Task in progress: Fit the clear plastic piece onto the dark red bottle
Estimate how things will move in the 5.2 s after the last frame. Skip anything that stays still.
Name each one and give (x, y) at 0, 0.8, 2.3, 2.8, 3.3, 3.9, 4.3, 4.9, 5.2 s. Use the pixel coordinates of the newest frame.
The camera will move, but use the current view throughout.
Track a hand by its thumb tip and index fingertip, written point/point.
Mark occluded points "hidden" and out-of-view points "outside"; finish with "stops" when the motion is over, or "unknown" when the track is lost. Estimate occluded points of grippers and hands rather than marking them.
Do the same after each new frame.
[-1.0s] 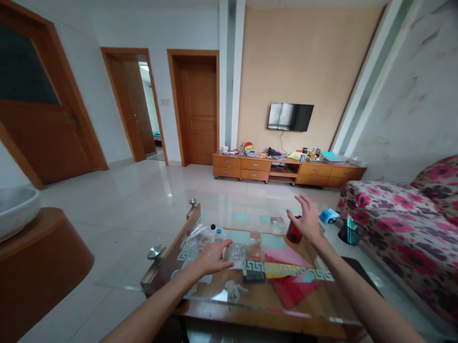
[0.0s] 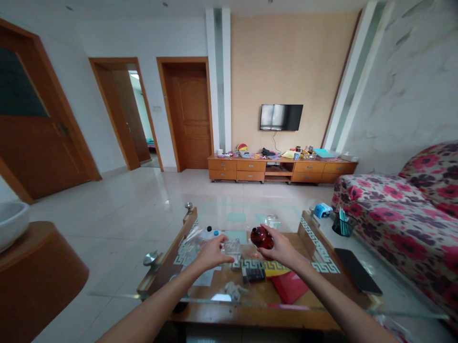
dark red bottle: (262, 238) (250, 244) stops
clear plastic container: (230, 250) (229, 235) (229, 232) stops
left hand: (233, 260)/(228, 244) (228, 245)/(228, 227) (227, 240)/(232, 225) (225, 238)/(231, 223) (227, 236)/(232, 223) stops
right hand: (261, 249)/(261, 226) (248, 257)/(248, 235) (245, 255)/(247, 234) stops

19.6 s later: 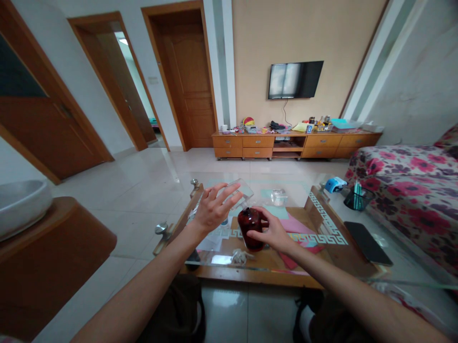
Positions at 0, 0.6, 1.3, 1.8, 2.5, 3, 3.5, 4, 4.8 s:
left hand: (229, 203)/(241, 196) (230, 202)/(241, 197) (230, 202)/(241, 197) (231, 202)/(242, 198) (230, 203)/(243, 199) (232, 203)/(243, 199) (231, 203)/(245, 200) (233, 205)/(247, 203) (236, 207)/(249, 206)

